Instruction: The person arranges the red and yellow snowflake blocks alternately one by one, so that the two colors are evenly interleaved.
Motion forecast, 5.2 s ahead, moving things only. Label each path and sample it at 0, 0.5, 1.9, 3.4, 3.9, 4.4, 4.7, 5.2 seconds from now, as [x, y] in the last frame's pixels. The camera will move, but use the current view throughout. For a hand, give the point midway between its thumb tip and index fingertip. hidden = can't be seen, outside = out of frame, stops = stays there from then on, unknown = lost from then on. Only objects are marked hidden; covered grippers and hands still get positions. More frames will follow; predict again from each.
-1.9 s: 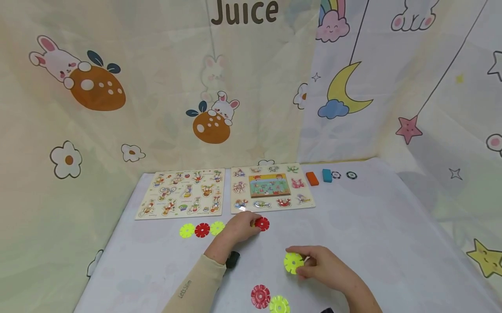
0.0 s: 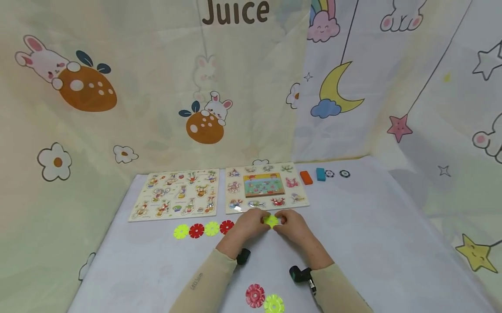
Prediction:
red snowflake block: [255, 296] [255, 296] [255, 296] [286, 218] stops
left hand: [273, 224] [272, 223] [273, 224] [272, 223] [274, 223] [287, 221] stops
right hand: [276, 223] [272, 241] [254, 296] [289, 217] [289, 220] [290, 221] [290, 224] [269, 299]

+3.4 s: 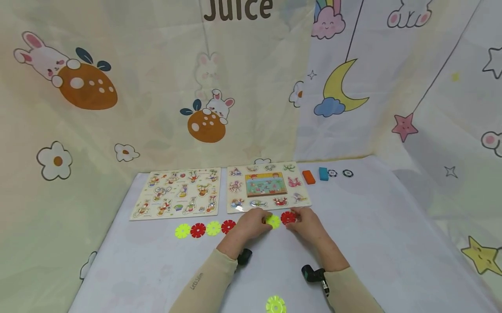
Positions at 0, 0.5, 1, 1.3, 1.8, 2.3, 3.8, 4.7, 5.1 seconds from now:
yellow snowflake block: [275, 305] [275, 305] [275, 305] [275, 305] [275, 305] [275, 305] [304, 215] stops
left hand: [275, 224] [276, 223] [289, 221] [289, 220] [289, 221] [289, 221] [289, 221] [292, 221] [301, 221]
right hand: [291, 217] [292, 221] [292, 221] [292, 224] [271, 301] outside [309, 212] [306, 216] [307, 217]

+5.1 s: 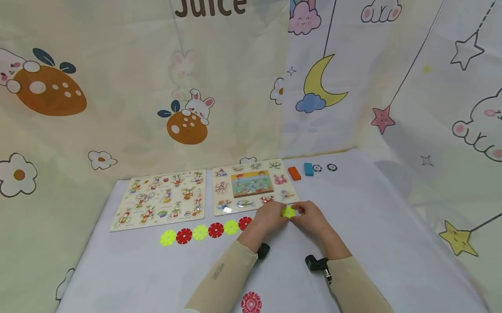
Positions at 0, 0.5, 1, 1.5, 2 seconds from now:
right hand: [294, 214] [296, 217] [267, 278] [252, 310] unknown

